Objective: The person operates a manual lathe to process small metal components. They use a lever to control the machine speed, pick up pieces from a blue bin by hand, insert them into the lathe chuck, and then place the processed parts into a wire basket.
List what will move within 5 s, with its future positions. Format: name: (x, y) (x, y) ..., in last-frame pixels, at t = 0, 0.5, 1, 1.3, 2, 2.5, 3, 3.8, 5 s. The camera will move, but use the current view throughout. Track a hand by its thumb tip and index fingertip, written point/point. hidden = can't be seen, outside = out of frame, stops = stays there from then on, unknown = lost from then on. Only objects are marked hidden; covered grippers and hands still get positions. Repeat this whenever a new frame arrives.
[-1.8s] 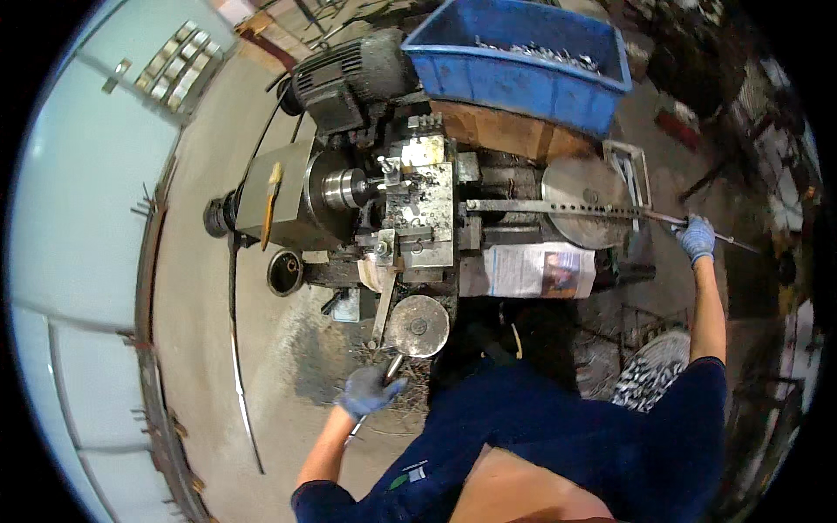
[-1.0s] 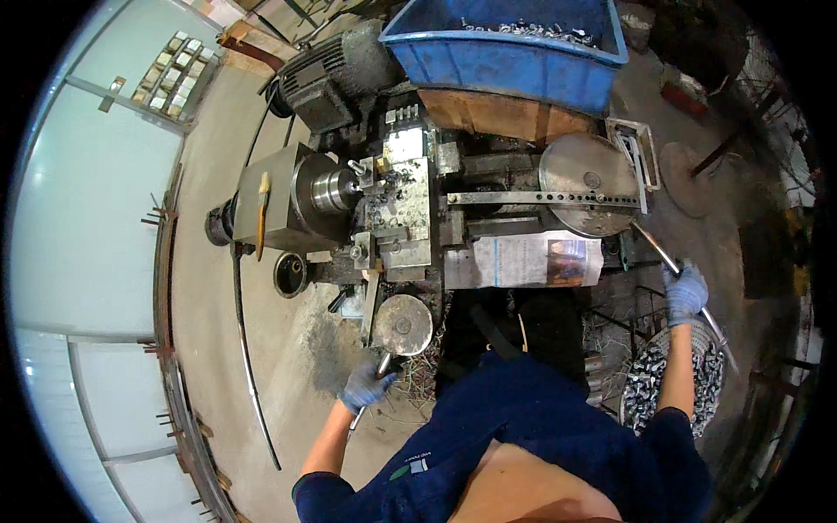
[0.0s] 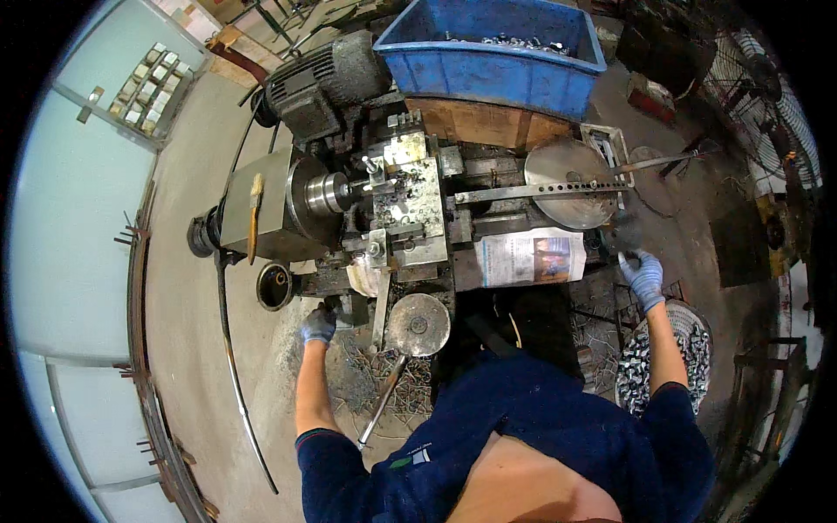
long steel collet lever: (232, 360) (232, 360) (232, 360) (256, 353) (245, 324) (232, 286) (232, 286) hidden (261, 368)
small shiny metal fitting: (358, 190) (358, 190) (354, 187) (351, 185) (473, 40) hidden hidden hidden hidden
small shiny metal fitting: hidden hidden hidden hidden hidden hidden hidden (688, 274) (346, 178)
left hand: (338, 307)/(326, 307) (343, 309)/(335, 311) (229, 370)/(228, 374) (274, 364)/(263, 372) (260, 341)/(260, 341) (268, 328)/(273, 336) (277, 306)/(279, 315) (268, 311)/(270, 319) (282, 388)/(275, 391)
right hand: (623, 257)/(633, 253) (587, 201)/(598, 191) (344, 234)/(343, 206) (351, 223)/(352, 200) (469, 49)/(489, 30) (690, 252)/(694, 262) (665, 328)/(673, 332) (700, 273)/(684, 278) (334, 202)/(357, 182)

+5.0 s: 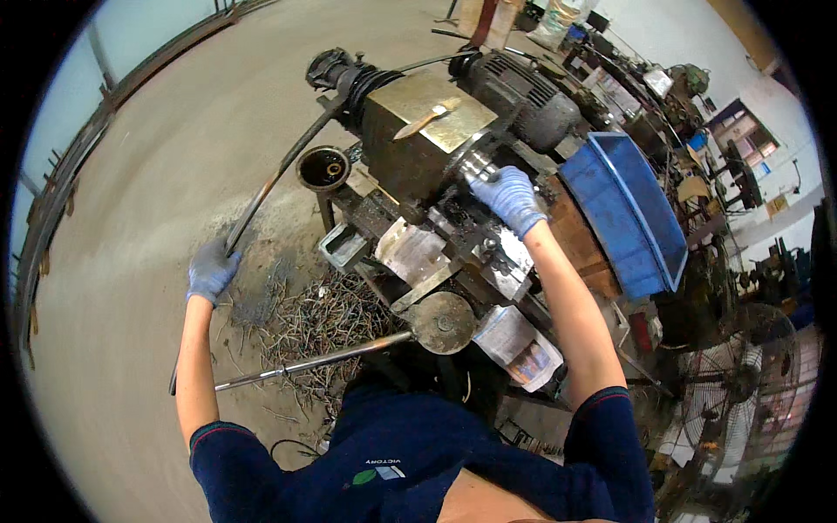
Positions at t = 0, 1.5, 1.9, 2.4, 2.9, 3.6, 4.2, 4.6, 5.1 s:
steel carriage feed lever on large disc: (636, 365) (634, 348) (636, 373) (586, 444) (603, 431) (643, 363) stops
chrome cross-slide lever on small disc: (311, 362) (311, 362) (311, 362) (336, 349) (333, 350) (344, 353) stops
long steel collet lever: (249, 216) (222, 191) (222, 191) (222, 191) (222, 191) (222, 191) (222, 191) (242, 178) (265, 188)
short black switch handle: hidden hidden hidden (356, 238) (356, 238) (333, 230) (333, 237) hidden hidden
left hand: (239, 250)/(227, 245) (333, 229)/(329, 224) (352, 248)/(356, 235) (367, 356)/(358, 345) (361, 355)/(361, 343) (333, 239)/(327, 221) (337, 243)/(329, 235) (270, 158)/(268, 149) (250, 219)/(234, 220)
right hand: (467, 178)/(490, 185) (623, 344)/(629, 348) (621, 374)/(635, 368) (578, 411)/(589, 418) (590, 398)/(603, 400) (570, 392)/(587, 392) (596, 375)/(601, 376) (502, 215)/(517, 204) (462, 202)/(472, 188)

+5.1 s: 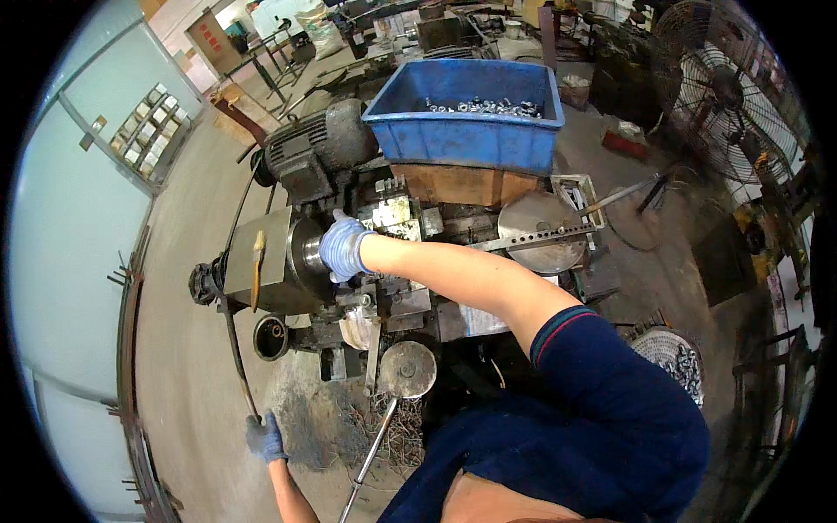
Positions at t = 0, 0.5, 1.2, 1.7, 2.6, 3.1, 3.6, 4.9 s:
steel carriage feed lever on large disc: (615, 197) (615, 197) (615, 197) (615, 197) (615, 197) (615, 197) (615, 197) (579, 197)
long steel collet lever: (247, 392) (240, 375) (224, 329) (224, 329) (224, 329) (224, 329) (261, 427) (231, 419)
small shiny metal fitting: (331, 248) (452, 110) hidden hidden hidden hidden hidden hidden
small shiny metal fitting: hidden hidden hidden hidden (412, 299) (340, 259) (337, 244) (350, 248)
left hand: (263, 414)/(258, 422) (257, 398)/(258, 398) (266, 390)/(259, 394) (265, 395)/(253, 395) (398, 301)/(419, 296) (295, 335)/(300, 334) (267, 438)/(259, 437) (325, 364)/(319, 363)
right hand: (339, 280)/(339, 259) (431, 138)/(456, 127) (652, 351)/(664, 353) (646, 359)/(658, 359) (433, 351)/(420, 319) (349, 303)/(358, 269) (331, 270)/(346, 249) (560, 201)/(564, 200)

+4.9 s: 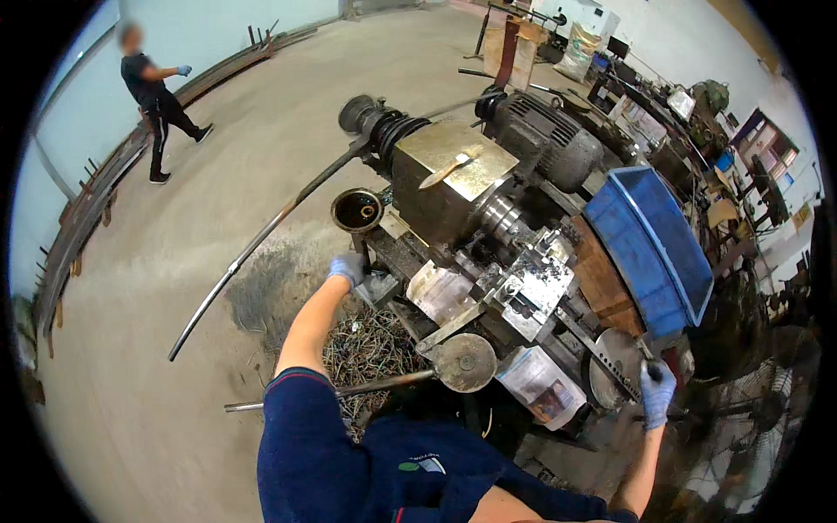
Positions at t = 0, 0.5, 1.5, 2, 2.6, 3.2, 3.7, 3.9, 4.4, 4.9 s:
steel carriage feed lever on large disc: (654, 373) (662, 396) (607, 483) (656, 413) (664, 403) stops
chrome cross-slide lever on small disc: (332, 392) (332, 392) (351, 372) (352, 378) (356, 385) stops
long steel collet lever: (251, 248) (251, 248) (251, 248) (251, 248) (251, 248) (251, 248) (263, 238) (289, 255) (297, 223) (290, 207)
small shiny metal fitting: (526, 237) (526, 237) (526, 237) (526, 237) (526, 237) (526, 237) (512, 228) (509, 226) (641, 226) hidden
left hand: (363, 273)/(358, 266) (341, 319)/(342, 306) (362, 383)/(367, 373) (365, 386)/(367, 377) (361, 274)/(355, 260) (364, 281)/(357, 273) (265, 244)/(250, 243) (288, 267)/(270, 267) (291, 243)/(286, 244) (283, 230)/(281, 232)
right hand: (642, 362)/(644, 363) (642, 407)/(663, 392) (602, 460)/(604, 470) (652, 405)/(664, 409) (597, 435)/(608, 438) (618, 344)/(626, 340) (492, 252)/(502, 234) (494, 252)/(502, 232) (625, 232)/(633, 236) (666, 376)/(670, 376)

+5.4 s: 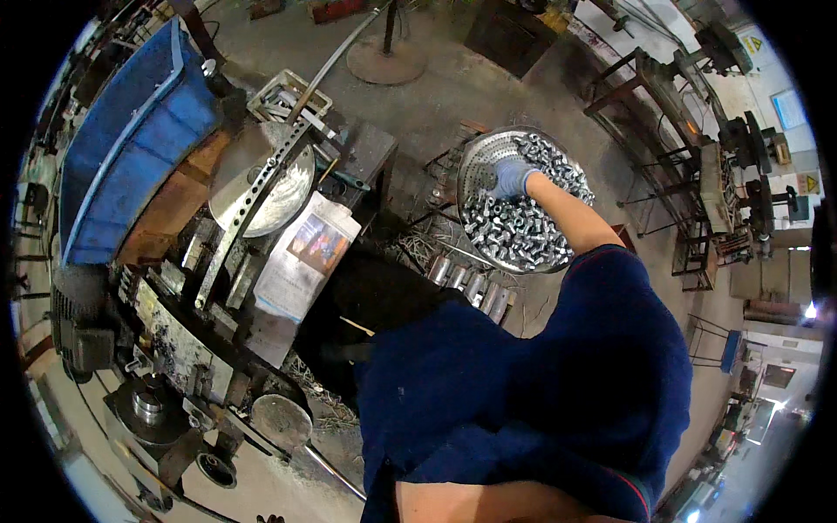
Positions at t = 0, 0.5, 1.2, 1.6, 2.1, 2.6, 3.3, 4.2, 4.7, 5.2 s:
steel carriage feed lever on large disc: (333, 59) (333, 59) (333, 59) (333, 59) (333, 59) (333, 59) (333, 59) (365, 57) (446, 132) (414, 96)
long steel collet lever: (203, 507) (210, 512) outside outside outside outside outside stops
small shiny metal fitting: hidden hidden (207, 343) (198, 378) (153, 360) (149, 356) (162, 361) stops
left hand: (260, 502)/(259, 504) (264, 507)/(262, 510) (184, 387)/(198, 357) (185, 416)/(201, 403) (233, 521)/(227, 514) outside (263, 469)/(260, 469) (325, 464)/(318, 460) (340, 438)/(334, 442) (342, 442)/(335, 440)
right hand: (491, 193)/(503, 179) (487, 195)/(499, 181) (244, 399)/(210, 396) (242, 439)/(211, 426) (186, 403)/(163, 368) (162, 408)/(157, 377) (144, 384)/(137, 356) (363, 76)/(360, 53) (406, 138)/(424, 123) (390, 109)/(389, 83)

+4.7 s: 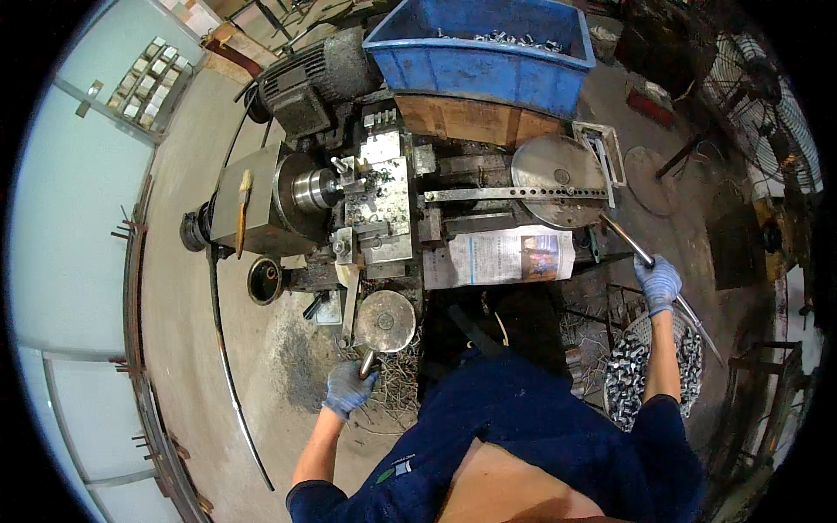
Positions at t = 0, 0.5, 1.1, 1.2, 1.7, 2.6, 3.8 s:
steel carriage feed lever on large disc: (664, 284) (669, 241) (641, 158) stops
long steel collet lever: (225, 363) (225, 363) (225, 363) (225, 363) (225, 363) (234, 367) (214, 296)
left hand: (377, 374)/(368, 371) (375, 378)/(371, 371) (312, 319)/(302, 313) (316, 312)/(304, 305) (325, 308)/(319, 309) (243, 362)/(238, 371) (242, 346)/(246, 345)
right hand: (636, 259)/(652, 262) (643, 229)/(657, 213) (612, 228)/(631, 211) (613, 244)/(629, 236) (576, 193)/(584, 187) (325, 223)/(336, 196) (670, 228)/(677, 231)

